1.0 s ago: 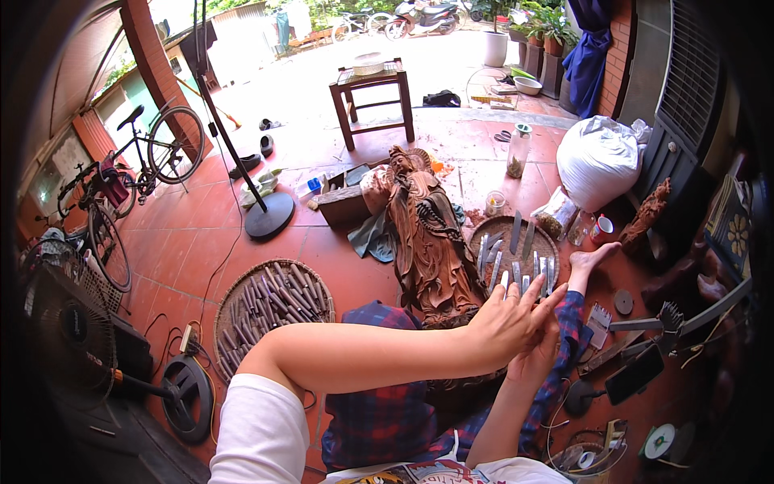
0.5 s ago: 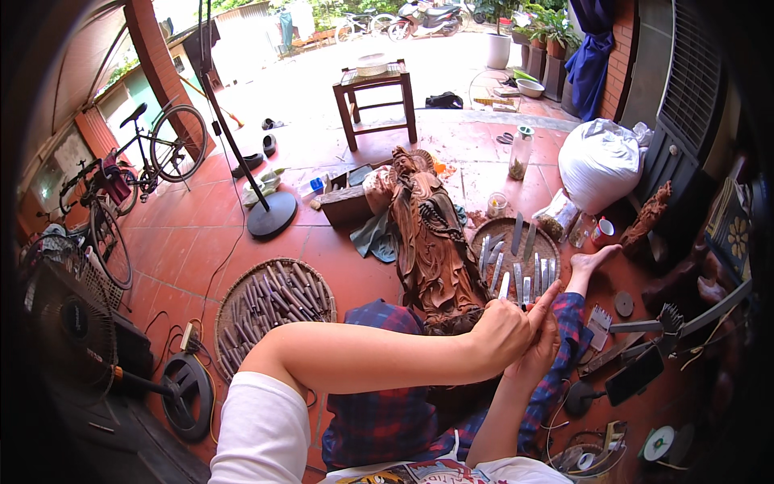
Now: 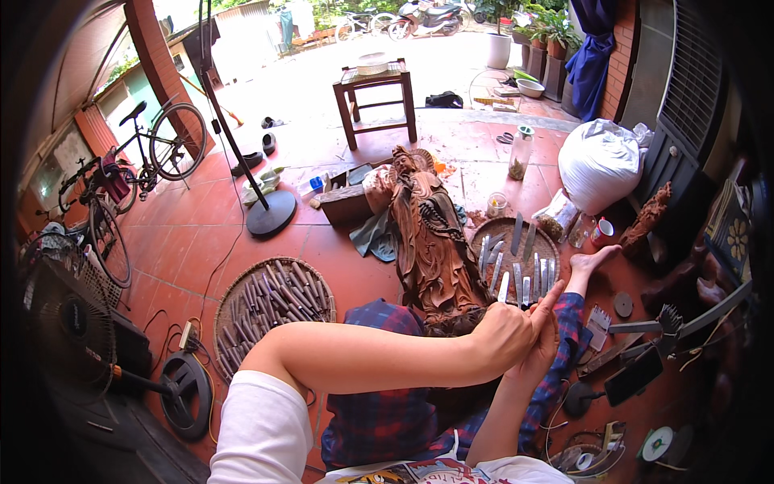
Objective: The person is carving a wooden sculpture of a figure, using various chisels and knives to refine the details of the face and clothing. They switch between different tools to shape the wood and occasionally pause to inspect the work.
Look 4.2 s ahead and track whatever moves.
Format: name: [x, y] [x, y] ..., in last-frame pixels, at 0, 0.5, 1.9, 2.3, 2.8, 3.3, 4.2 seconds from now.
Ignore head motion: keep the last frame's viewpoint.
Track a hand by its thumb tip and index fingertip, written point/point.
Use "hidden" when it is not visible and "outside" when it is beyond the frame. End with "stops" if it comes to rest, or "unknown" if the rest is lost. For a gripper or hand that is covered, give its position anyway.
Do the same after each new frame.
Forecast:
right hand: [537, 317]/[543, 293] [552, 320]/[555, 294] [542, 320]/[544, 291] [546, 315]/[544, 289] [545, 314]/[540, 291] [551, 317]/[545, 301] [550, 321]/[545, 307]

